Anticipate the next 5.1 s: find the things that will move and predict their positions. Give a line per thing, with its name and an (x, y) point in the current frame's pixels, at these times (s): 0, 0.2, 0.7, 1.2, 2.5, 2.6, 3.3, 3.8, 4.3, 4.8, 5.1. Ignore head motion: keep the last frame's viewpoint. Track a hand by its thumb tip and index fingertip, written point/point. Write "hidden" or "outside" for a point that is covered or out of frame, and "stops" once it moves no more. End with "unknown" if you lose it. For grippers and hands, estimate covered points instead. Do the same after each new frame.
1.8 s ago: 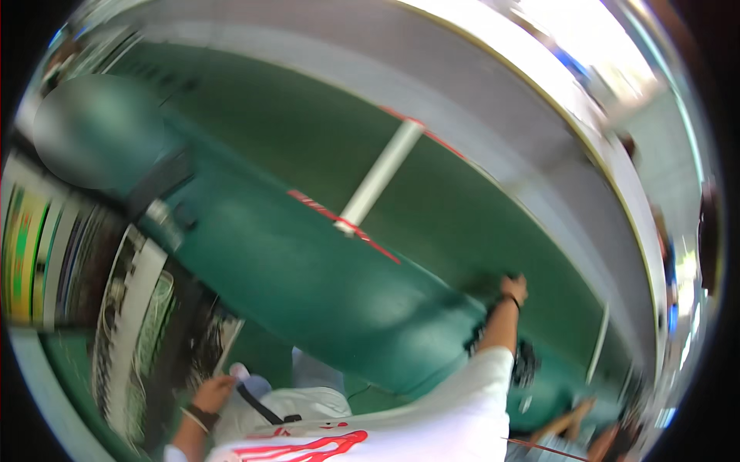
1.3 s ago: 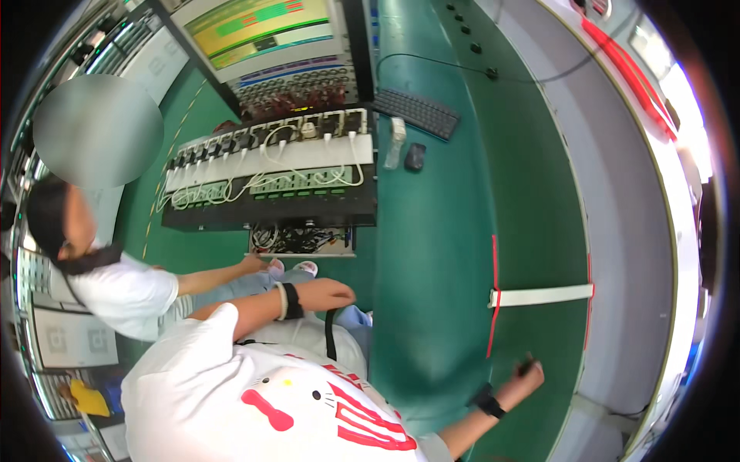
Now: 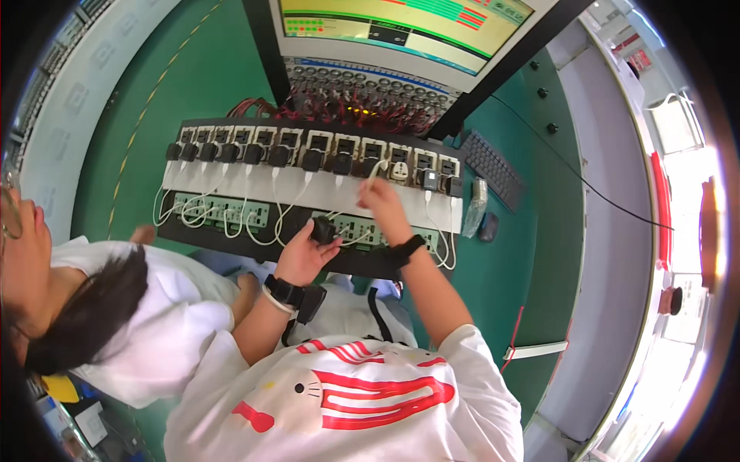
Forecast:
black power adapter: (323, 230) (330, 220) (394, 219) (399, 229) (394, 169) (391, 169) hidden hidden hidden hidden hidden
white USB cable: (370, 185) (434, 228) (380, 255) (375, 265) (370, 228) (367, 228) hidden hidden hidden hidden hidden
left hand: (308, 223)/(323, 225) (311, 212)/(331, 212) (354, 215)/(366, 208) (369, 224)/(371, 214) (320, 265)/(327, 259) (324, 264)/(331, 258) (449, 316)/(448, 312) (410, 436)/(434, 430) (409, 437)/(431, 433) (430, 446)/(446, 449) (426, 447)/(438, 447)
right hand: (362, 187)/(359, 190) (433, 186)/(406, 198) (395, 232)/(392, 238) (392, 240)/(389, 248) (394, 182)/(414, 159) (393, 184)/(413, 159) (471, 408)/(482, 411) outside outside outside outside

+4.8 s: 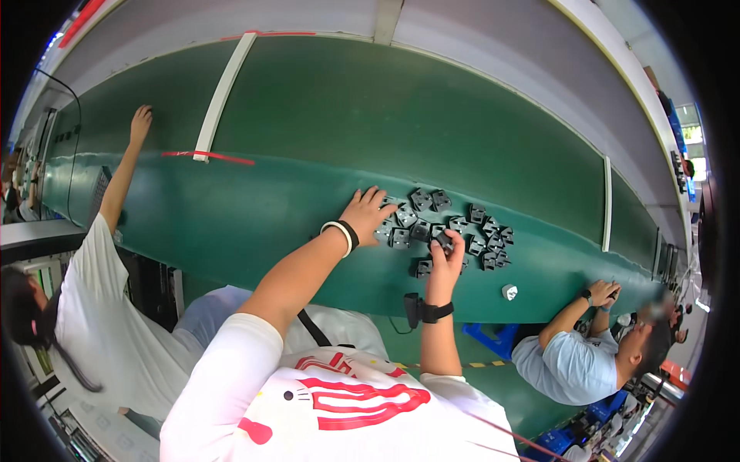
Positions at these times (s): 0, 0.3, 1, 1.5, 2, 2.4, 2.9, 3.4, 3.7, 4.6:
black power adapter: (443, 240) (427, 245) (276, 288) (236, 404) outside outside outside (181, 456) (173, 452) (167, 442)
black power adapter: hidden hidden (246, 295) hidden hidden hidden hidden hidden (184, 453) (179, 444)
black power adapter: hidden hidden (257, 305) (262, 393) outside outside outside (195, 459) (187, 456) (181, 447)
left hand: (375, 241)/(392, 210) (375, 247)/(383, 224) (233, 287)/(255, 285) (238, 386)/(251, 377) outside outside outside (187, 454)/(184, 449) (177, 449)/(178, 444) (170, 438)/(173, 433)
right hand: (436, 243)/(447, 231) (421, 247)/(427, 236) (289, 288)/(280, 271) (252, 400)/(235, 391) outside outside outside (175, 442)/(183, 443) (176, 428)/(178, 428) (167, 418)/(167, 414)

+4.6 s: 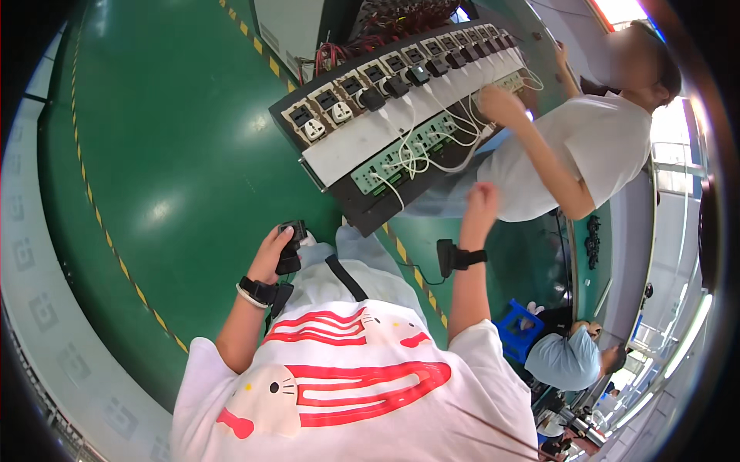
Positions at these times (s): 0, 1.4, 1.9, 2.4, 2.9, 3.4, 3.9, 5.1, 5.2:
black power adapter: (293, 231) (307, 238) (301, 250) (305, 244) (296, 233) (296, 239) (303, 240) (322, 145) (325, 126)
black power adapter: (289, 253) (303, 259) (297, 272) (308, 268) (300, 259) (295, 265) (303, 268) (274, 239) (259, 240)
black power adapter: (287, 264) (301, 271) (296, 283) (308, 281) (301, 272) (297, 277) (304, 278) (278, 255) (264, 260)
white USB cable: (395, 193) (385, 214) (382, 247) (378, 222) (373, 209) (367, 209) (369, 211) hidden hidden
left hand: (289, 229)/(296, 225) (304, 234)/(311, 230) (296, 246)/(305, 243) (302, 239)/(314, 234) (291, 231)/(301, 225) (288, 236)/(299, 229) (298, 237)/(307, 234) (273, 228)/(278, 225) (262, 238)/(265, 227)
right hand: (459, 191)/(462, 185) (371, 243)/(374, 248) (358, 259)/(371, 257) (341, 225)/(332, 223) (334, 217)/(340, 218) (330, 219)/(341, 222) (333, 223)/(346, 223) (321, 159)/(323, 136) (325, 136)/(329, 112)

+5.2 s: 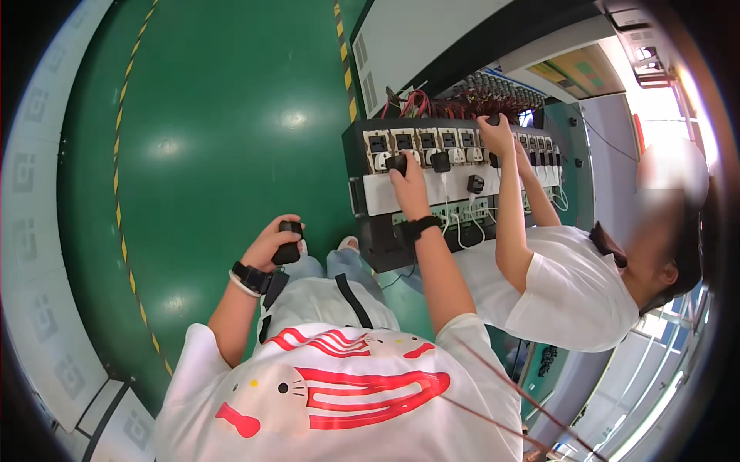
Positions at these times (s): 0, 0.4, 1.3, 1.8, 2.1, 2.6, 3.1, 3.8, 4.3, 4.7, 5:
black power adapter: (290, 231) (294, 241) (307, 243) (335, 243) (339, 251) (351, 269) (365, 264) (375, 262) (373, 256) (374, 252) (376, 246)
black power adapter: (286, 252) (287, 264) (292, 267) (322, 267) (324, 276) (338, 293) (358, 290) (369, 287) (368, 282) (369, 279) (374, 274)
white USB cable: hidden hidden (425, 241) (416, 257) (437, 275) (434, 262) (436, 251) (442, 237) (446, 227) (443, 224) (446, 220)
left hand: (296, 231)/(301, 222) (292, 235)/(302, 231) (297, 238)/(312, 233) (329, 235)/(344, 242) (335, 244)/(345, 249) (355, 283)/(357, 263) (377, 276)/(373, 264) (386, 269)/(380, 260) (384, 260)/(378, 253) (384, 257)/(377, 249) (387, 250)/(382, 244)
right hand: (392, 172)/(403, 153) (392, 169)/(409, 151) (396, 227)/(415, 210) (406, 286)/(403, 294) (405, 316)/(403, 330) (386, 274)/(387, 267) (402, 255)/(390, 254) unknown

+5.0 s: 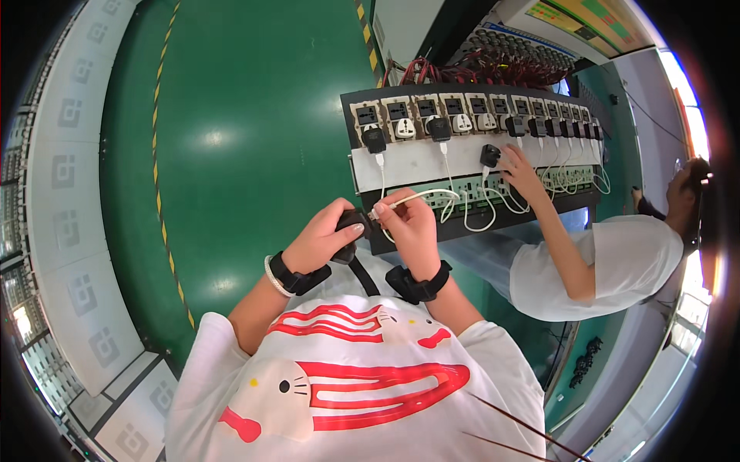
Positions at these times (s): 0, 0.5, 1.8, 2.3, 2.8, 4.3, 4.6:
black power adapter: (353, 223) (363, 202) (408, 132) stops
black power adapter: (343, 253) hidden (320, 217) (342, 205) (348, 202) (400, 215) (415, 206)
white USB cable: hidden hidden hidden (479, 210) (505, 200) (480, 232) (485, 224)
left hand: (358, 227)/(355, 221) (375, 212)/(364, 204) (315, 198)/(327, 200) (341, 184)/(352, 192) (340, 186)/(359, 191) (418, 180)/(415, 198) (426, 170)/(424, 194)
right hand: (379, 207)/(381, 207) (391, 241)/(395, 225) (438, 180)/(447, 165) (458, 210)/(459, 204) (487, 204)/(485, 192) (429, 220)/(428, 218) (439, 212)/(440, 202)

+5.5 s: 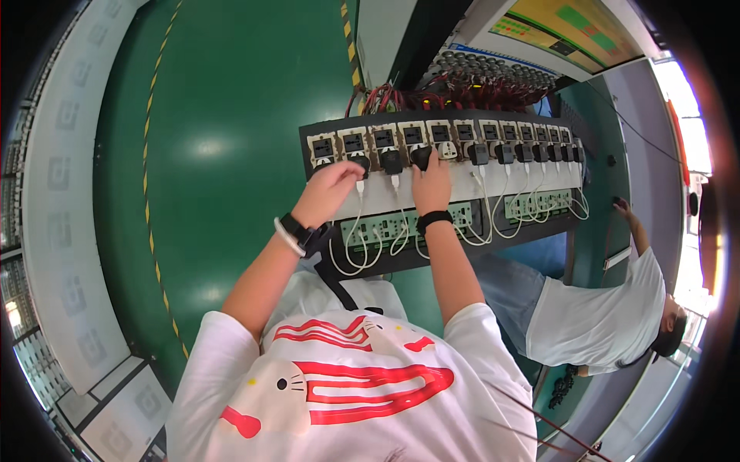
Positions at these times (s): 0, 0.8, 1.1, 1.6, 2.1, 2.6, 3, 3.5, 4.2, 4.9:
black power adapter: (391, 162) (404, 182) (353, 211) (355, 208) (327, 168) (403, 198) (467, 159) (452, 158) stops
white USB cable: (419, 240) (430, 210) (435, 195) stops
white USB cable: (402, 211) (381, 244) (367, 243) (364, 218) (389, 240) (399, 231) (407, 223) (407, 223) hidden hidden
left hand: (352, 178)/(359, 172) (396, 164)/(393, 155) (368, 205)/(366, 201) (375, 188)/(361, 194) (328, 138)/(332, 147) (398, 177)/(401, 180) (322, 179)/(330, 176) (353, 184)/(359, 181) (378, 225)/(384, 225) (358, 208)/(351, 204)
right hand: (416, 169)/(435, 152) (391, 191)/(410, 165) (369, 224)/(371, 217) (365, 219)/(365, 221) (394, 223)/(402, 203) (397, 208)/(408, 186) (457, 163)/(470, 158) (445, 167)/(463, 158) (471, 239)/(465, 240) (538, 222)/(528, 213)

